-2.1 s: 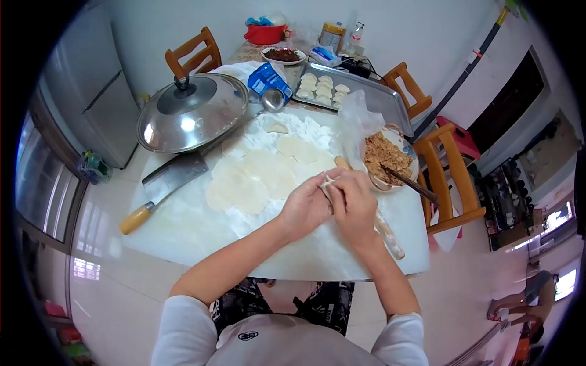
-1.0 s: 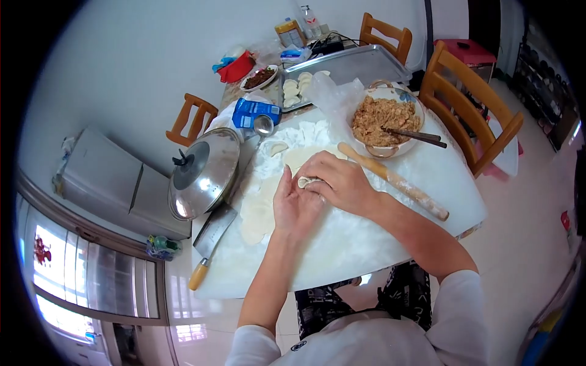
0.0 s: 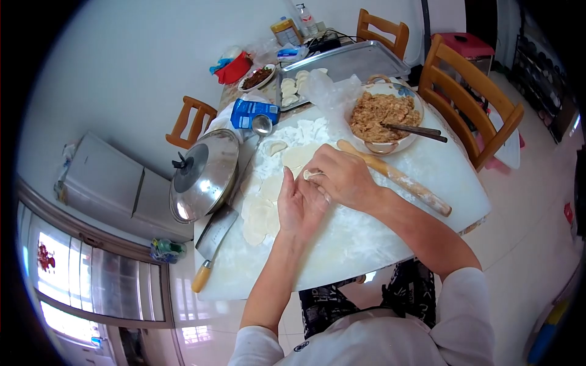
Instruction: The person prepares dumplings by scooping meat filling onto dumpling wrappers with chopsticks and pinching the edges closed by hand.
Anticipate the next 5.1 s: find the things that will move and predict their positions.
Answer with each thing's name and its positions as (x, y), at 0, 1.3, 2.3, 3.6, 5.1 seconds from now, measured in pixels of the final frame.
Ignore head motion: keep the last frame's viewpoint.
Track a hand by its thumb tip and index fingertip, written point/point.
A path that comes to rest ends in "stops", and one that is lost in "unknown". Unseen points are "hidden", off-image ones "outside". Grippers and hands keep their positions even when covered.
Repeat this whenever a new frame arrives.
left hand: (285, 167)/(320, 157) (284, 168)/(318, 156) (283, 169)/(317, 157) (291, 171)/(311, 157) (294, 171)/(306, 162)
right hand: (315, 180)/(318, 174) (316, 186)/(311, 179) (313, 182)/(311, 176) (311, 182)/(303, 168) (313, 178)/(306, 169)

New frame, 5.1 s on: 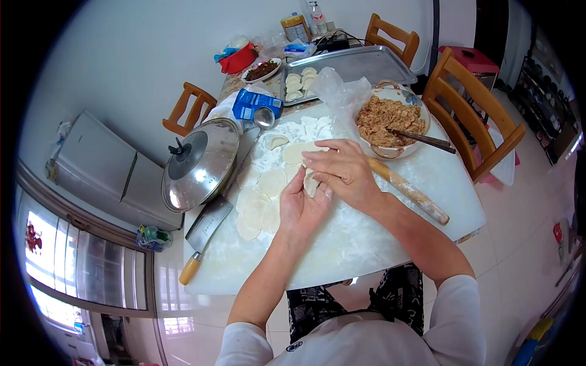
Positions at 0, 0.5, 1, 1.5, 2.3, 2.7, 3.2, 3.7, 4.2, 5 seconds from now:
crescent dumpling: (311, 184) (314, 188) (314, 192) (317, 186) (322, 178) (294, 154) (261, 158) stops
dumpling wrapper: hidden hidden hidden hidden hidden hidden hidden (318, 141) (309, 144) (314, 172)
left hand: (299, 167)/(312, 159) (295, 167)/(318, 157) (294, 170)/(318, 159) (291, 168)/(321, 159) (283, 170)/(319, 160) (318, 182)/(336, 177) (329, 180)/(337, 178) (329, 178)/(338, 177) (324, 173)/(336, 173) (314, 171)/(322, 158)
right hand: (318, 175)/(312, 166) (318, 182)/(308, 171) (316, 186)/(313, 186) (316, 192)/(314, 193) (319, 187)/(311, 172) (285, 163)/(289, 156) (270, 139)/(272, 135) (315, 148)/(309, 139) (304, 140)/(304, 135) (417, 167)/(419, 170)

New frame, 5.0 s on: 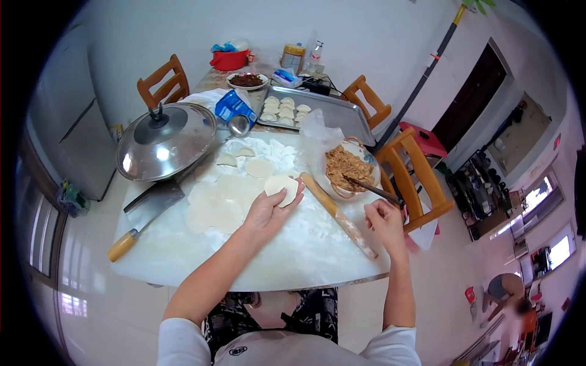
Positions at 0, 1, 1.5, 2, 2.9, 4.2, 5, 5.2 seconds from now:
dumpling wrapper: (281, 189) (296, 207) (297, 208) (297, 207) (284, 192) (294, 203) stops
pair of dark chopsticks: (372, 188) (373, 167) (371, 171) (372, 171) (311, 238) (350, 214) (382, 206) (382, 179)
dollop of meat filling: hidden hidden hidden hidden (280, 191) (292, 204) stops
left hand: (283, 188)/(291, 180) (292, 197)/(304, 195) (293, 197)/(305, 195) (291, 196)/(305, 194) (258, 177)/(288, 174) (274, 180)/(300, 186) stops
right hand: (365, 209)/(365, 212) (370, 159)/(367, 160) (368, 161)/(363, 163) (381, 159)/(369, 164) (308, 252)/(308, 243) (375, 205)/(364, 211) (397, 195)/(382, 198) (388, 163)/(378, 172)

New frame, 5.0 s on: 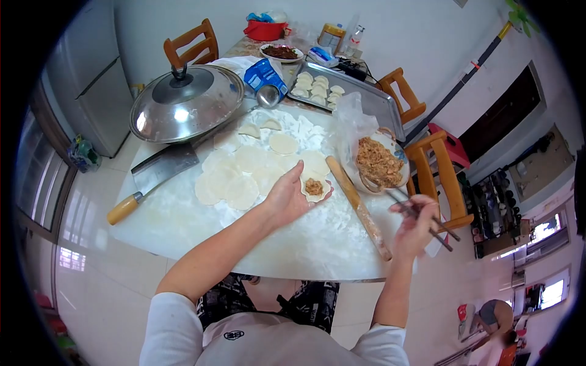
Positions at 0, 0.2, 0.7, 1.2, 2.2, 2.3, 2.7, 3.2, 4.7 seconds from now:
dumpling wrapper: (314, 187) (315, 187) (317, 187) (319, 194) (323, 187) (326, 185) (324, 176) (325, 180) (327, 184)
pair of dark chopsticks: (411, 210) (415, 180) (405, 181) stops
left hand: (299, 161)/(321, 166) (300, 162)/(323, 167) (300, 160)/(328, 169) (319, 171)/(336, 173) (330, 194)/(334, 182) (329, 189)/(334, 178) (324, 176)/(330, 167) (327, 182)/(332, 171) (328, 186)/(335, 176)
right hand: (428, 201)/(413, 201) (425, 165)/(412, 172) (383, 213)/(392, 209) (328, 202)/(329, 199) (335, 189)/(339, 184) (340, 185)/(345, 182) (334, 187)/(339, 182) stops

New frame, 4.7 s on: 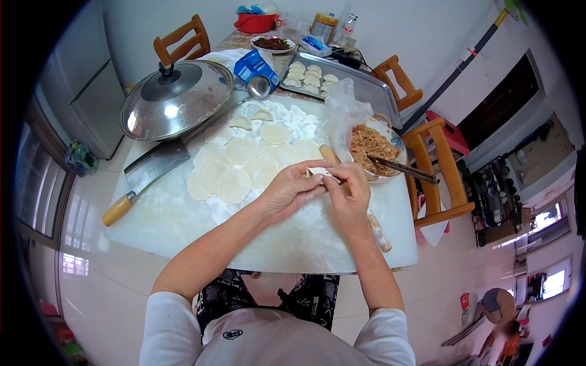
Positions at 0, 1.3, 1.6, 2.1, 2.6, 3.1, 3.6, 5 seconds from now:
left hand: (321, 176)/(329, 165) (312, 169)/(330, 164) (310, 165)/(328, 162) (307, 162)/(327, 162) (307, 163)/(328, 166) (301, 157)/(328, 166) (296, 152)/(331, 167) (301, 156)/(334, 168)
right hand: (328, 180)/(331, 173) (326, 180)/(329, 174) (326, 179)/(328, 174) (323, 181)/(328, 175) (320, 183)/(325, 172) stops

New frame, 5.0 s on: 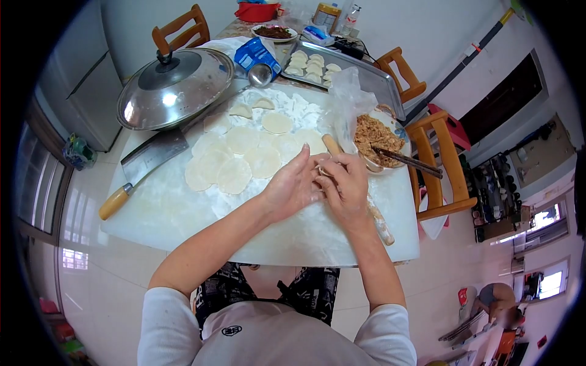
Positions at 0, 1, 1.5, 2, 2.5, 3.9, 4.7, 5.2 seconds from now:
left hand: (304, 145)/(338, 158) (303, 144)/(341, 163) (303, 145)/(341, 165) (300, 144)/(338, 162) (300, 141)/(337, 156) (305, 152)/(330, 154) (311, 157)/(330, 161) (314, 159)/(330, 160)
right hand: (322, 176)/(325, 167) (321, 177)/(321, 173) (320, 180)/(322, 176) (320, 178)/(318, 164) (323, 171)/(320, 153) (326, 173)/(333, 158) (334, 171)/(337, 168) (332, 170)/(335, 167)

